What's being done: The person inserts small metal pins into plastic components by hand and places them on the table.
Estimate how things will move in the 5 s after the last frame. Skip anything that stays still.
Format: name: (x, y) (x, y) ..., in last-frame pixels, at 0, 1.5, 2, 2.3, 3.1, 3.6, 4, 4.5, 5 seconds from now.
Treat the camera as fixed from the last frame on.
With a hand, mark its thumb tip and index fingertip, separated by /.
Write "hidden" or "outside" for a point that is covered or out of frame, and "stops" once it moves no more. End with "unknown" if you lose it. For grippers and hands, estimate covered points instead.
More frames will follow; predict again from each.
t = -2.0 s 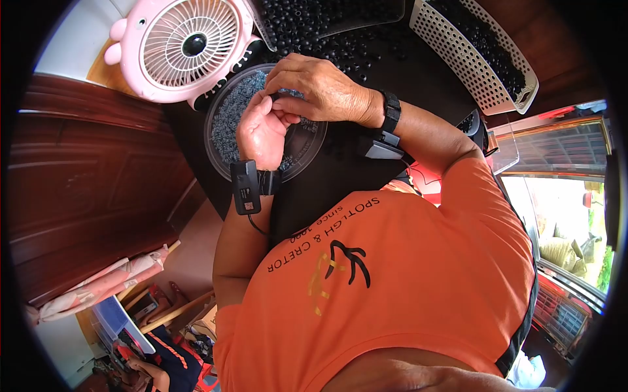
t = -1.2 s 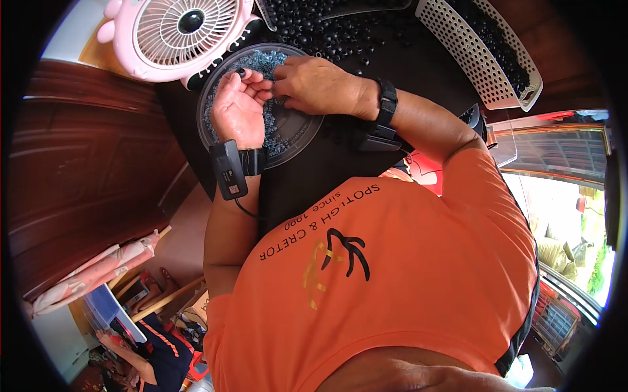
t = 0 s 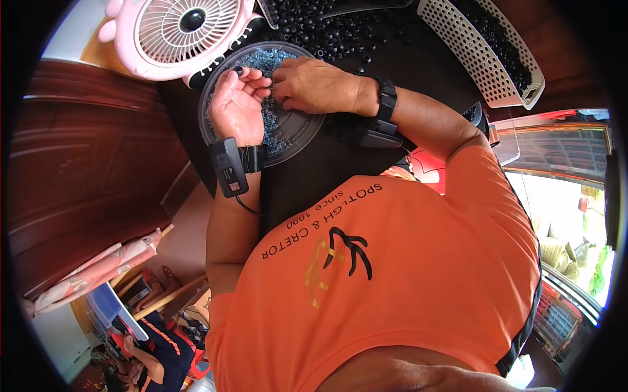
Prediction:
black round plastic component: (238, 71) (261, 68) (274, 72) (270, 71) (277, 76) (255, 71) (253, 71) stops
small bluish pin: hidden (276, 52) (274, 64) (273, 68) (277, 76) (255, 71) (253, 70) stops
left hand: (228, 73)/(244, 72) (255, 72)/(267, 69) (267, 72)/(278, 73) (262, 71)/(272, 70) (262, 75)/(280, 79) (244, 72)/(256, 75) (244, 72)/(255, 76) stops
right hand: (287, 105)/(284, 98) (277, 58)/(278, 62) (277, 61)/(284, 64) (277, 60)/(283, 61) (277, 57)/(286, 59) (374, 34)/(369, 27) (351, 55)/(339, 45) (374, 56)/(366, 47) (331, 58)/(331, 53)

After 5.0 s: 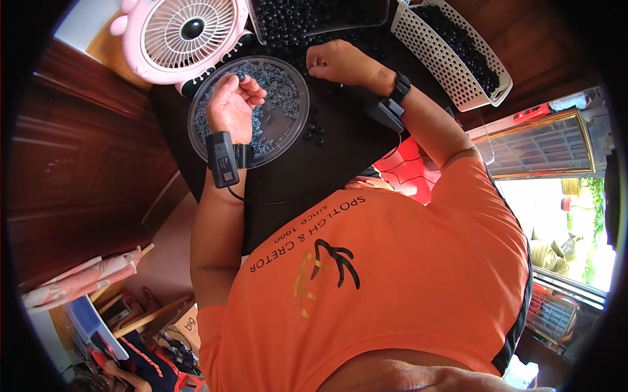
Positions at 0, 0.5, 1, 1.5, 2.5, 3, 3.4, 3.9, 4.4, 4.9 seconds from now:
black round plastic component: (240, 76) (240, 76) (246, 77) (251, 77) (250, 81) (256, 79) (254, 78) (253, 76) (257, 76) (260, 82)
left hand: (233, 77)/(242, 80) (231, 78)/(243, 78) (237, 78)/(248, 79) (242, 78)/(250, 80) (242, 79)/(253, 75) (246, 80)/(261, 75) (243, 79)/(257, 72) (245, 76)/(258, 71) (247, 77)/(269, 78) (245, 80)/(268, 81)
right hand: (312, 70)/(313, 66) (253, 69)/(246, 66) (262, 63)/(254, 61) (262, 70)/(253, 67) (253, 89)/(250, 70) (261, 84)/(255, 69) (260, 87)/(257, 72) (258, 89)/(256, 70) (264, 84)/(259, 68) (263, 89)/(260, 76)

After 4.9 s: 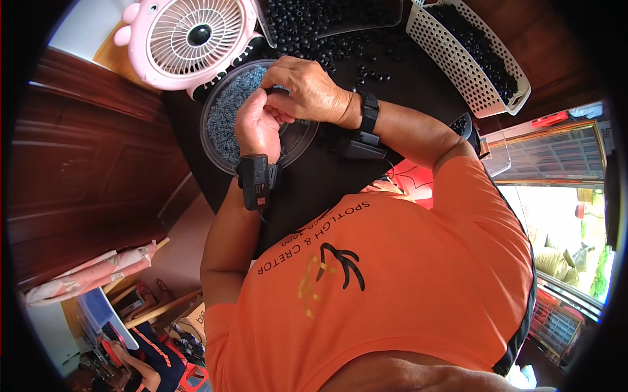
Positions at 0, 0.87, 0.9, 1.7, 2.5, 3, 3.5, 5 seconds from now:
black round plastic component: hidden hidden hidden (279, 88) (250, 84) (241, 86) (239, 86) (262, 88)
left hand: (254, 89)/(278, 89) (256, 87)/(276, 87) (256, 87)/(276, 87) (276, 90)/(285, 85) (243, 89)/(255, 86) (232, 90)/(244, 86) (231, 90)/(243, 87) (256, 87)/(267, 85)
right hand: (273, 98)/(269, 85) (367, 30)/(367, 21) (357, 39)/(356, 30) (287, 98)/(270, 80) (285, 94)/(284, 90) (283, 119)/(278, 111) (285, 93)/(276, 89) (265, 83)/(265, 82)

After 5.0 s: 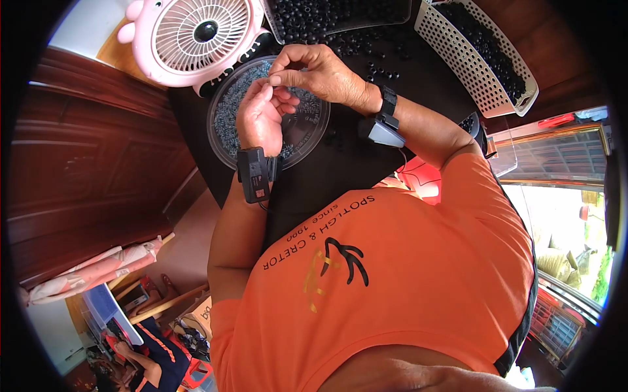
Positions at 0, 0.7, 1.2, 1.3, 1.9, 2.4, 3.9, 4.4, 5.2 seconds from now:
left hand: (264, 84)/(275, 81) (260, 87)/(278, 80) (257, 86)/(275, 75) (257, 84)/(274, 74) (256, 83)/(270, 83) (250, 86)/(268, 84) (250, 83)/(265, 89) (254, 82)/(268, 88) (258, 82)/(271, 86)
right hand: (274, 80)/(274, 79) (274, 83)/(275, 82) (278, 95)/(271, 76) (278, 96)/(269, 77) (303, 66)/(294, 57) (360, 46)/(358, 40) (349, 51)/(357, 47) (315, 42)/(312, 47) (275, 75)/(269, 74)

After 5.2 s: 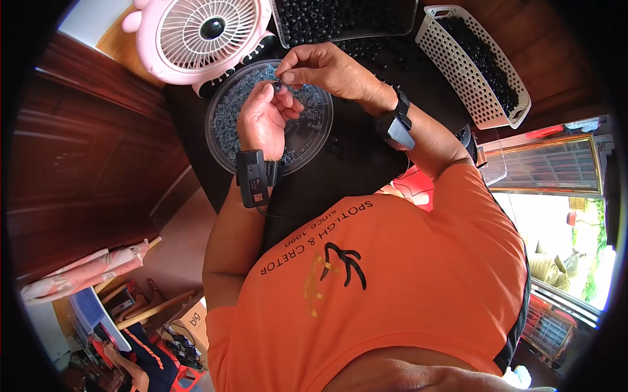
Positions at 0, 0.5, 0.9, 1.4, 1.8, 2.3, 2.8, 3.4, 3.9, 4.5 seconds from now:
black round plastic component: (276, 86) (278, 90) (273, 88) (279, 87) (284, 89) (281, 85) (283, 90) (330, 24) hidden hidden
left hand: (265, 85)/(278, 90) (270, 87)/(282, 92) (263, 87)/(280, 80) (262, 84)/(285, 77) (270, 84)/(291, 73) (269, 85)/(287, 74) (270, 86)/(291, 73) (266, 88)/(287, 84) (266, 87)/(286, 88) (272, 87)/(289, 89)
right hand: (285, 78)/(278, 77) (284, 85)/(281, 82) (279, 98)/(276, 78) (284, 100)/(279, 78) (290, 85)/(281, 82) (285, 94)/(286, 81) (290, 101)/(287, 84) (343, 36)/(351, 22) (410, 54)/(409, 46) (344, 93)/(340, 81)

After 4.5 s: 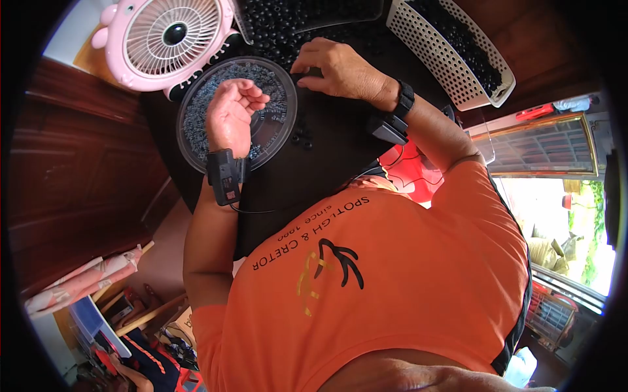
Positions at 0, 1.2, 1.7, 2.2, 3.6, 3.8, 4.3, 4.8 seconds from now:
black round plastic component: hidden (218, 80) (243, 82) (249, 85) (246, 85) (259, 91) (255, 89) (262, 91)
left hand: (229, 84)/(248, 84) (213, 83)/(225, 78) (238, 83)/(249, 81) (243, 86)/(254, 84) (239, 86)/(251, 87) (254, 90)/(263, 92) (250, 88)/(259, 90) (260, 92)/(261, 93)
right hand: (304, 83)/(299, 71) (259, 96)/(258, 88) (248, 68)/(250, 74) (248, 73)/(253, 72) (258, 79)/(257, 75) (256, 77)/(261, 81) (253, 77)/(263, 91) (250, 75)/(256, 90)

